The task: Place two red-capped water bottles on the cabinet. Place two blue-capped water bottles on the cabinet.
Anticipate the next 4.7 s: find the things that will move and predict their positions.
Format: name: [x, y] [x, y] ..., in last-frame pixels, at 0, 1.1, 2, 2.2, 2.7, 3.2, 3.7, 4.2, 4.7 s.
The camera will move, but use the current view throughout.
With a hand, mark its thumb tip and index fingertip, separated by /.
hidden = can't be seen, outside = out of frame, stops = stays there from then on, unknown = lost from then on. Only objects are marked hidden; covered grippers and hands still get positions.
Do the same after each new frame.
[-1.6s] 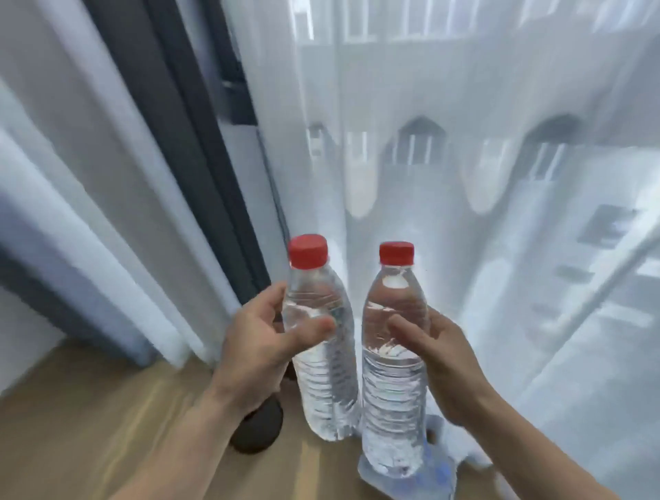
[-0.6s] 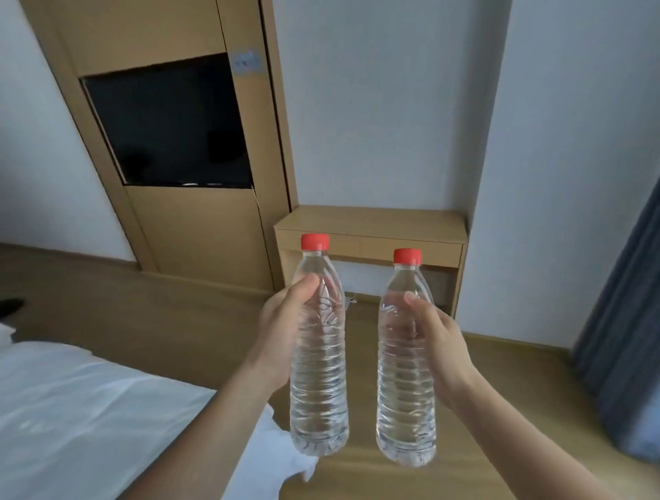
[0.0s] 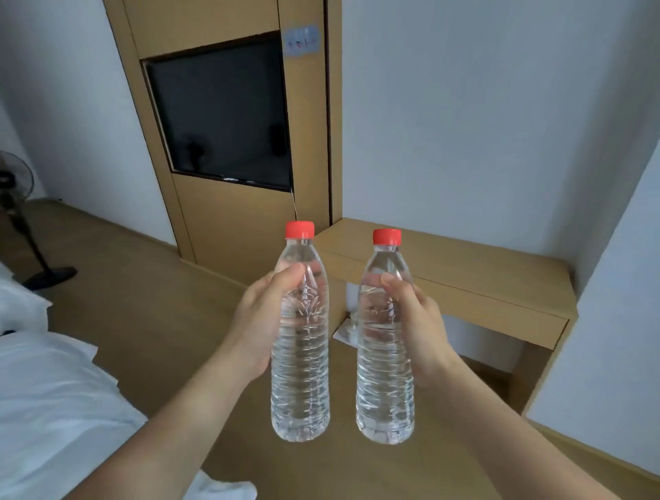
red-capped water bottle: [300, 335] [308, 192] [368, 187] [374, 190] [375, 195] [374, 181] hidden hidden hidden
red-capped water bottle: [385, 340] [327, 202] [378, 189] [381, 188] [382, 191] [382, 183] hidden hidden hidden
left hand: [303, 268]/[321, 279] [319, 185]/[320, 187] [374, 192]/[374, 192] [379, 195]/[380, 194] [379, 202]/[373, 198] [413, 186]/[412, 185] [514, 263]/[514, 262] outside outside
right hand: [381, 277]/[366, 282] [325, 197]/[332, 196] [374, 196]/[382, 193] [381, 196]/[387, 194] [382, 201]/[392, 197] [421, 189]/[429, 189] [512, 287]/[521, 285] outside outside

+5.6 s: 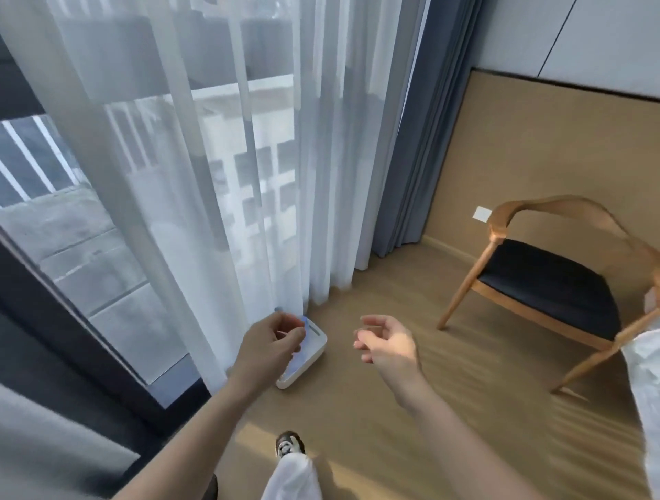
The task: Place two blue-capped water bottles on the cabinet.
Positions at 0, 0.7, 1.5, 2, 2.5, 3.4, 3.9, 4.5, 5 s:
ribbed bottle with blue logo cap: hidden [304, 263] [296, 348] [302, 300] [298, 185] hidden hidden hidden hidden
smooth blue-capped water bottle: hidden [307, 258] [300, 341] [321, 289] [298, 163] hidden hidden hidden hidden
left hand: [299, 332]/[305, 333] [296, 263]/[298, 263] [303, 349]/[291, 343] [310, 303]/[296, 297] [301, 181]/[274, 179] unknown
right hand: [361, 336]/[360, 325] [328, 256]/[325, 252] [303, 345]/[295, 337] [322, 297]/[317, 287] [297, 166]/[279, 161] unknown

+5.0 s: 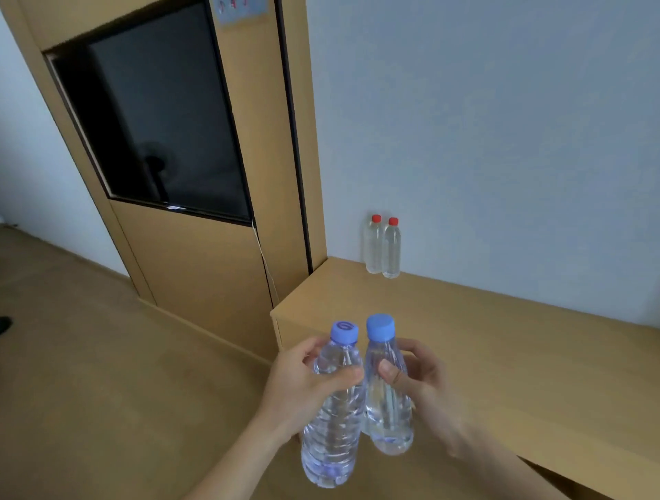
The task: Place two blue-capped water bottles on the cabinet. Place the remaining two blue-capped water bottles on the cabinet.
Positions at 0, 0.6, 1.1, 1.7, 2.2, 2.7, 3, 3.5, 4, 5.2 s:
ribbed bottle with blue logo cap: [335, 407] [351, 264] [364, 254] [369, 252] stops
smooth blue-capped water bottle: [387, 387] [373, 269] [378, 265] [386, 263] stops
left hand: [365, 372]/[352, 352] [363, 250]/[358, 244] [369, 245]/[365, 238] [373, 246]/[368, 236] [379, 216]/[377, 211] [546, 352]/[548, 350] outside unknown
right hand: [374, 368]/[376, 347] [368, 258]/[373, 250] [376, 259]/[380, 256] [383, 256]/[391, 254] [392, 238]/[409, 242] [636, 437]/outside unknown

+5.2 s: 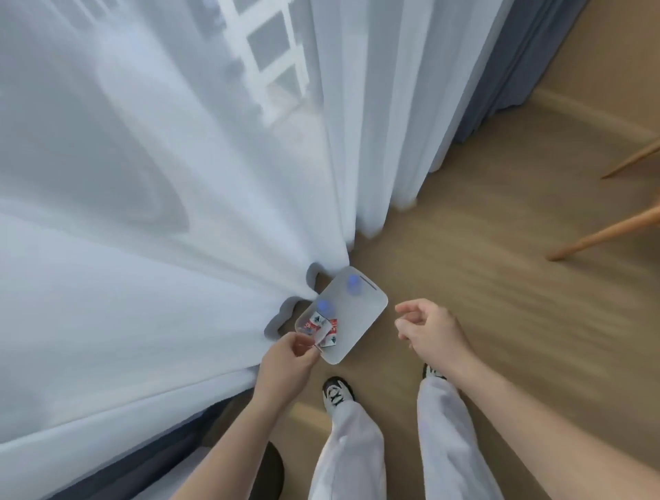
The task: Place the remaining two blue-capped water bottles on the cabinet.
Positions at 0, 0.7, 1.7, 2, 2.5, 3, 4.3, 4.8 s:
smooth blue-capped water bottle: [325, 308] [324, 308] [326, 204] hidden hidden hidden hidden hidden
smooth blue-capped water bottle: [354, 283] [352, 282] [401, 183] hidden hidden hidden hidden hidden
left hand: [318, 349]/[318, 343] [334, 312]/[324, 307] [330, 156]/[334, 147] unknown
right hand: [402, 322]/[392, 311] [351, 291]/[349, 270] [382, 103]/[371, 132] unknown

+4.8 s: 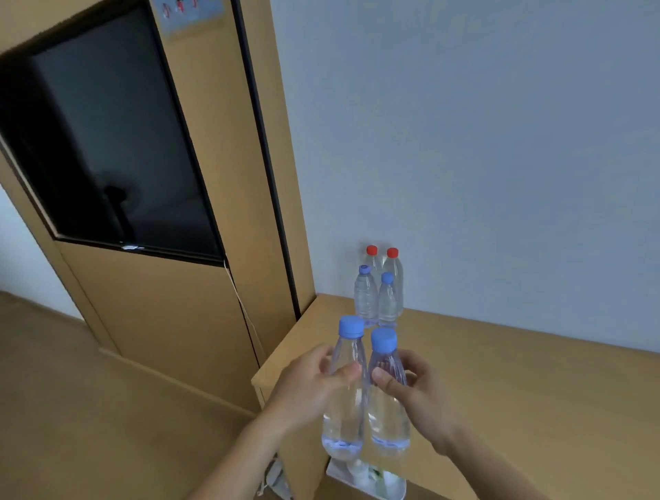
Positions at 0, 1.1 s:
smooth blue-capped water bottle: [345, 390] [354, 304]
smooth blue-capped water bottle: [387, 392] [372, 303]
left hand: [364, 364]/[355, 360] [358, 308]/[351, 303]
right hand: [372, 375]/[374, 363] [370, 303]/[372, 299]

